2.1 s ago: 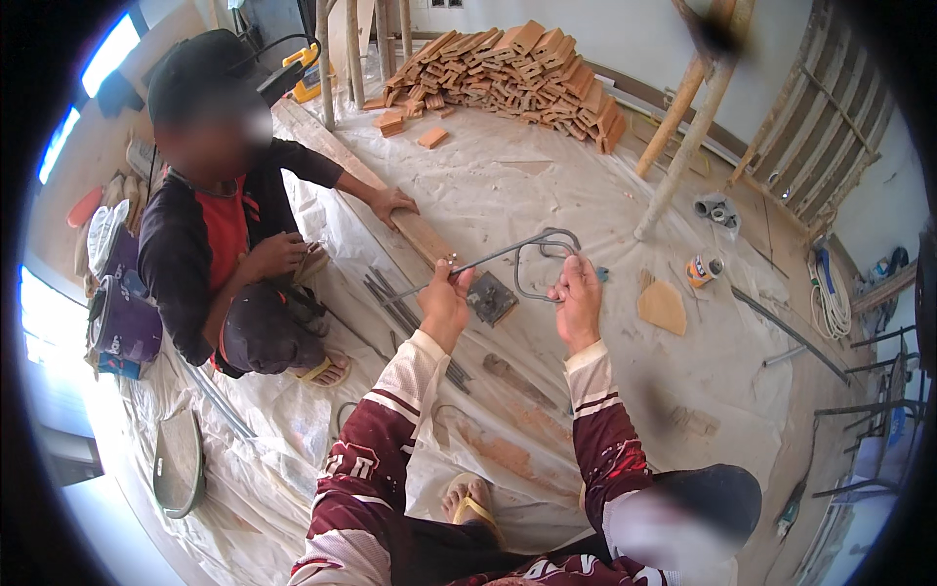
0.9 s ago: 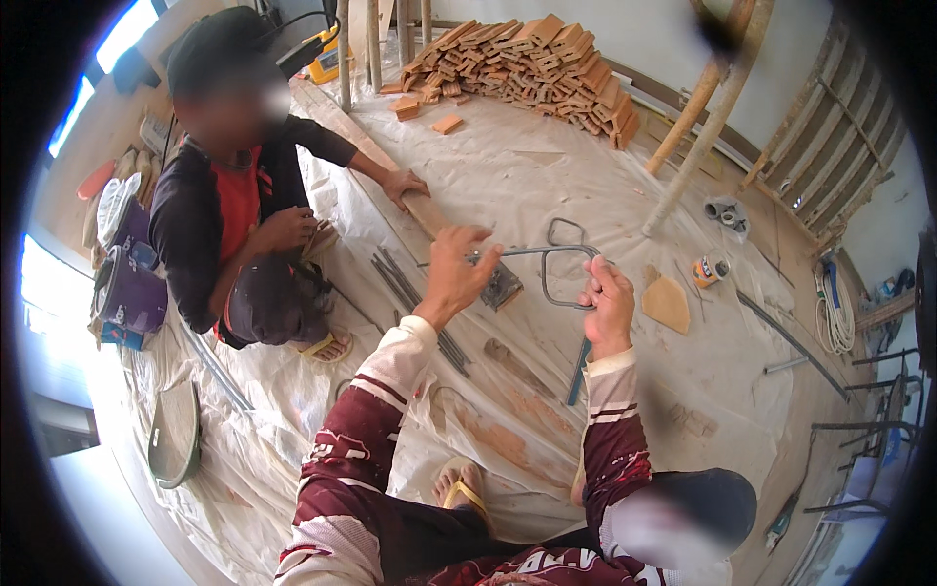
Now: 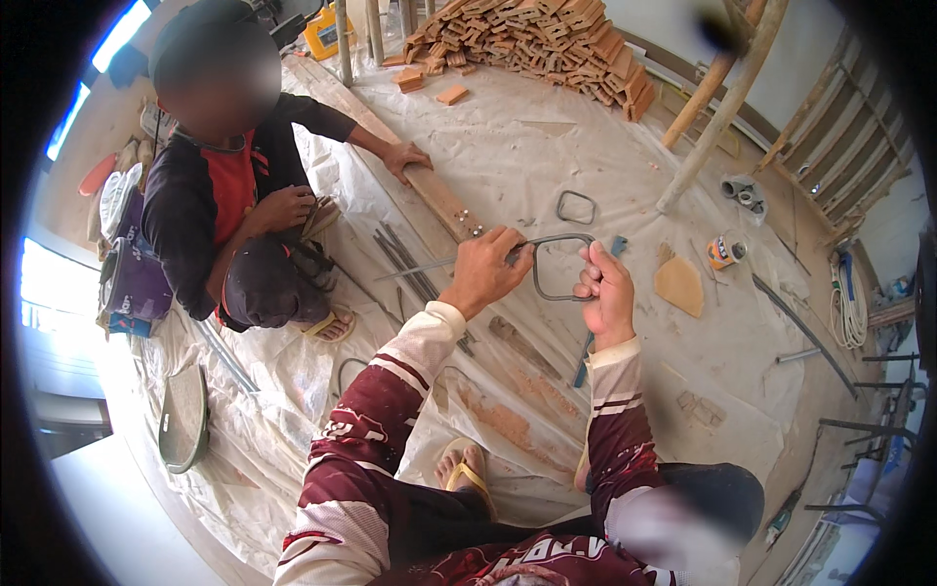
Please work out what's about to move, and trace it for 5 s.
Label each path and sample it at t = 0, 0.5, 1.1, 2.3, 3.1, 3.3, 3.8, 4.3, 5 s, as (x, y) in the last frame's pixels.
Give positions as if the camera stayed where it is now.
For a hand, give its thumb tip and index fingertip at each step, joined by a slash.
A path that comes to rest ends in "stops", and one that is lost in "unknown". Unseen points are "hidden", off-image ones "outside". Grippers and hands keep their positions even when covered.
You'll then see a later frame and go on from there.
bent steel rebar rod: (490, 253) (466, 279) (529, 289) (525, 298) (522, 302) (523, 298) (518, 294) stops
square rebar stirrup: (564, 268) (591, 239) (592, 226) stops
blue rebar bending bar: (591, 337) (591, 337) (591, 337) (591, 337) (590, 307) (607, 313) (576, 251) stops
left hand: (526, 247)/(520, 241) (473, 236)/(473, 247) (510, 255)/(516, 260) (513, 271)/(524, 280) (516, 282)/(528, 292) (518, 282)/(530, 291) (515, 283)/(526, 288) (509, 286)/(516, 286) (510, 284)/(517, 285)
right hand: (601, 243)/(588, 252) (605, 223)/(613, 225) (543, 296)/(538, 300) (530, 309)/(534, 312) (599, 317)/(615, 316) (619, 311)/(623, 316) (620, 265)/(626, 260) (596, 262)/(604, 256) (597, 265)/(607, 257)

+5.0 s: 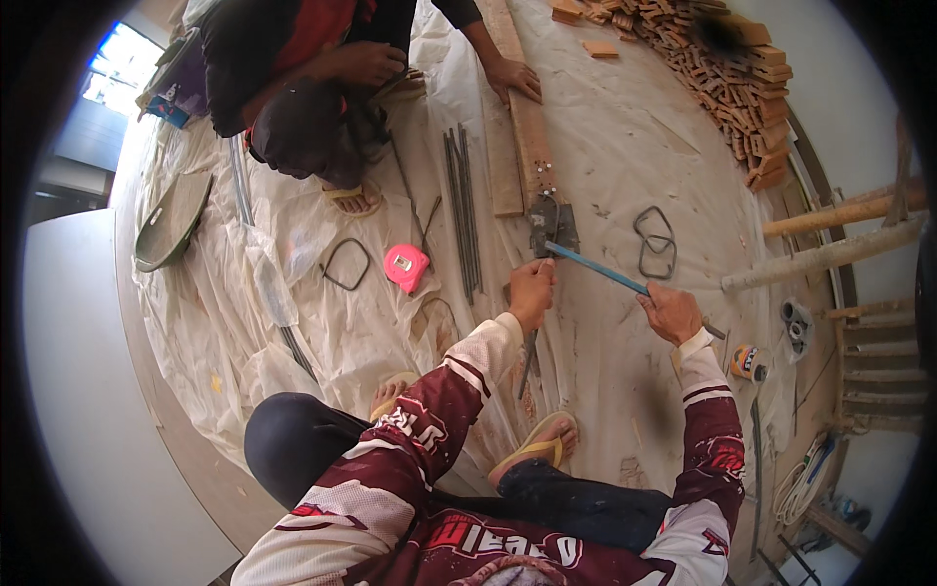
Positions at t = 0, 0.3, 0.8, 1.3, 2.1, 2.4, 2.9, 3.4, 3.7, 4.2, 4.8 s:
bent steel rebar rod: (546, 272) (546, 274) (544, 273) (542, 277) (520, 282) (505, 259) (505, 259) (497, 252) (500, 227) (513, 225) (512, 223)
blue rebar bending bar: (637, 289) (632, 301) (629, 299) (630, 303) (576, 334) (536, 331) (547, 332) (508, 328) (506, 307) (524, 299) (524, 303)
left hand: (551, 261)/(556, 266) (551, 260)/(556, 267) (537, 296)/(540, 323) (536, 297)/(534, 326) (502, 298)/(480, 314) (480, 269)/(459, 275) (479, 273)/(460, 275) (475, 253)/(455, 251) (478, 225)/(461, 221) (487, 225)/(468, 224) (487, 226)/(471, 225)
right hand: (641, 298)/(654, 297) (635, 310)/(649, 310) (644, 312)/(653, 321) (642, 318)/(655, 330) (584, 374)/(591, 392) (529, 379)/(525, 391) (545, 382)/(545, 390) (485, 371)/(477, 384) (475, 355)/(467, 364) (500, 350)/(490, 363) (499, 356)/(486, 368)

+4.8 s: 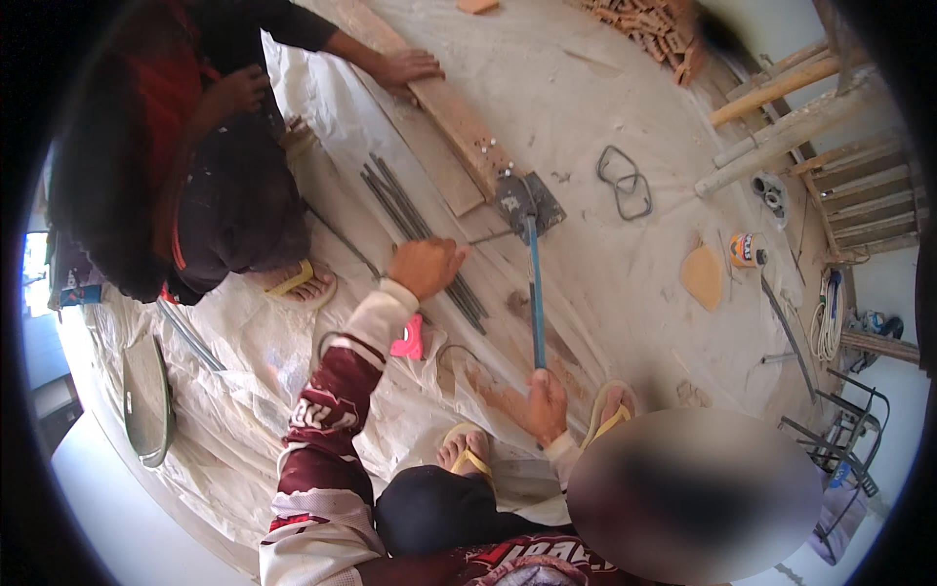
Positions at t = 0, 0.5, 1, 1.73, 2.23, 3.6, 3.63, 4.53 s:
bent steel rebar rod: (488, 237) (488, 226) (480, 167) (545, 232) (531, 206) (532, 214) (531, 214) (541, 220)
blue rebar bending bar: (537, 311) (576, 324) (576, 344) (573, 356) (573, 356) (573, 356) (573, 356) (572, 338)
left hand: (465, 253)/(444, 258) (473, 241)/(457, 236) (466, 195)/(463, 197) (499, 208)/(516, 215) (480, 171)/(481, 176) (495, 168)/(467, 178) (496, 169)/(467, 178) (558, 270)/(570, 288)
right hand: (540, 373)/(530, 386) (559, 361)/(563, 359) (566, 338)/(585, 319) (568, 302)/(566, 286) (583, 272)/(581, 258) (556, 304)/(555, 278) (557, 304)/(555, 278) (576, 344)/(585, 343)

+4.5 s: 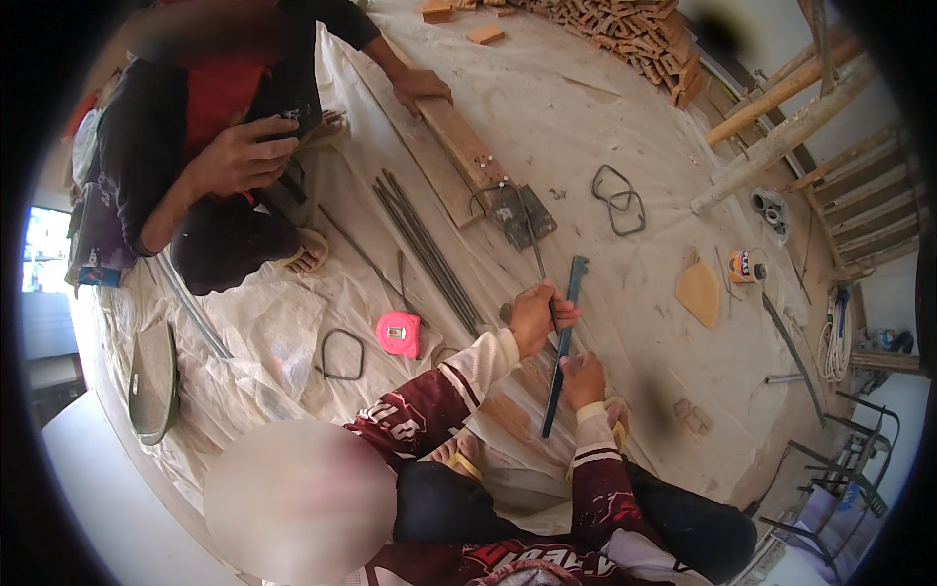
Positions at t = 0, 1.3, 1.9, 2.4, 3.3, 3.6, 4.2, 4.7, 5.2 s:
bent steel rebar rod: (531, 231) (528, 222) (528, 222) (524, 221) (529, 226) (528, 223) (518, 216) (522, 214) (519, 206)
blue rebar bending bar: (564, 349) (620, 231) (623, 246) (620, 248) (617, 270) (590, 310) (559, 318) (544, 332) (504, 324)
left hand: (548, 279)/(558, 296) (550, 280)/(556, 296) (550, 279)/(555, 296) (548, 283)/(552, 297) (543, 283)/(540, 308) (516, 285)/(500, 310) (492, 271)/(477, 281) (488, 269)/(469, 274) (479, 247)/(462, 243)
right hand: (569, 355)/(578, 355) (635, 239)/(653, 236) (633, 254)/(650, 252) (629, 257)/(647, 255) (654, 289)/(671, 294) (619, 349)/(631, 367) (581, 373)/(580, 387) (547, 385)/(544, 399) (483, 384)/(477, 400)

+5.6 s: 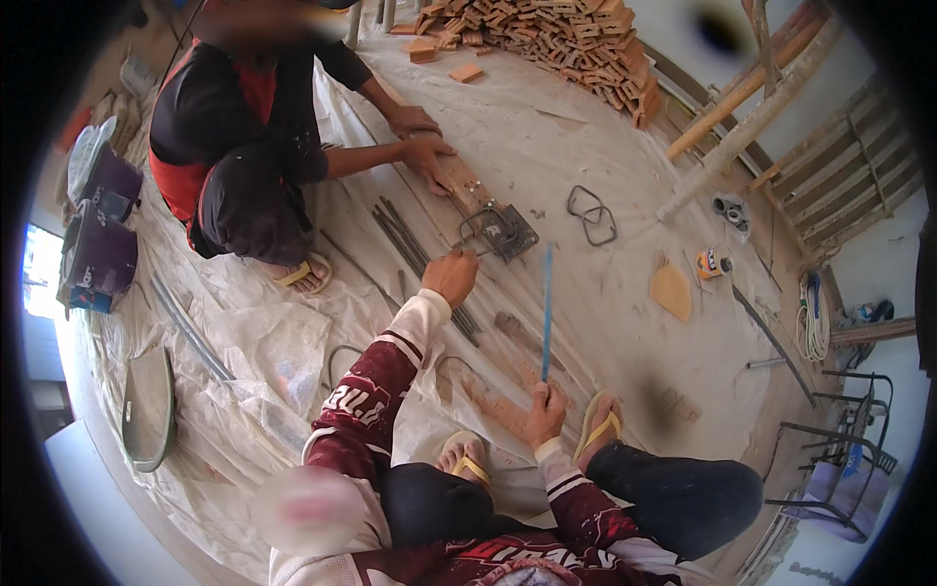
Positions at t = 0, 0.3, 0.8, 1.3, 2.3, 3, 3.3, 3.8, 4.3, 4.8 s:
bent steel rebar rod: (498, 223) (484, 200) (530, 226) (505, 261) (485, 196) (479, 198) (485, 197) (485, 200) (482, 200) (490, 202)
blue rebar bending bar: (546, 331) (546, 345) (546, 358) (546, 358) (546, 352) (529, 339) (512, 313) (480, 305) (472, 299) (489, 302)
left hand: (480, 262)/(466, 262) (460, 215)/(446, 215) (477, 262)/(483, 279) (484, 287)/(495, 272) (485, 164)/(477, 169) (482, 168)/(478, 173) (487, 168)/(483, 179) (495, 168)/(484, 179) (495, 145)/(488, 168) (502, 139)/(494, 162)
right hand: (539, 387)/(537, 392) (535, 390)/(545, 388) (568, 257)/(546, 258) (532, 272)/(522, 281) (532, 363)/(529, 361) (513, 355)/(512, 357) (488, 327)/(491, 326) (458, 312)/(464, 298) (448, 314)/(450, 299) (462, 320)/(463, 307)

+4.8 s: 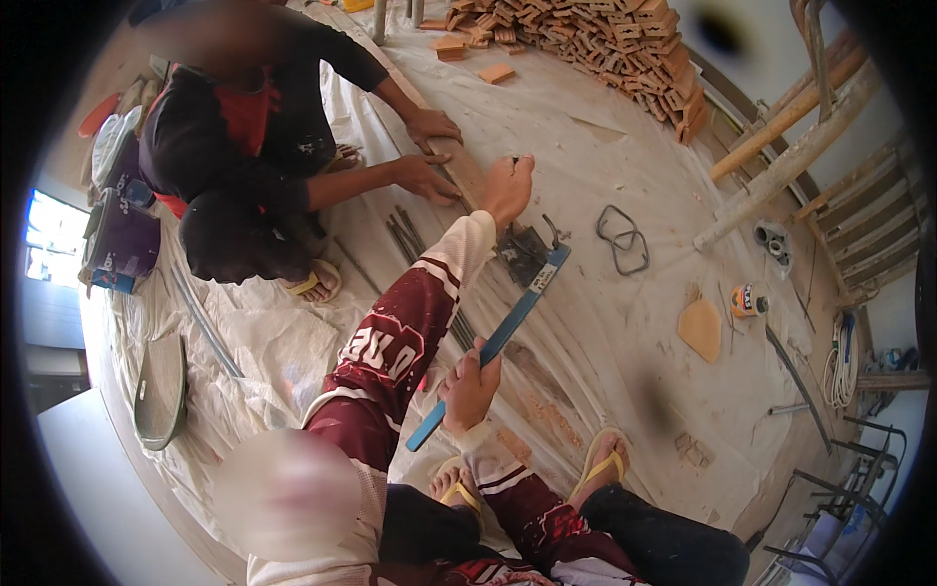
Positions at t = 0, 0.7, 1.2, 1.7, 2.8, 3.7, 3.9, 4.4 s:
bent steel rebar rod: (512, 226) (513, 225) (523, 225) (530, 226) (519, 319) (518, 245) (506, 227) (512, 230)
blue rebar bending bar: (492, 347) (488, 336) (502, 322) (515, 336) (630, 336) (610, 376) (612, 391) (594, 400)
left hand: (530, 156)/(521, 180) (522, 147)/(518, 172) (532, 148)/(528, 173) (550, 147)/(541, 168) (601, 229)/(579, 254) (497, 251)/(502, 263) (493, 224)/(495, 238) (488, 225)/(490, 237)
right hand: (469, 353)/(473, 338) (456, 351)/(461, 344) (464, 353)/(470, 348) (481, 357)/(484, 351) (583, 334)/(596, 317) (586, 361)/(593, 352) (590, 375)/(594, 369) (576, 388)/(577, 387)

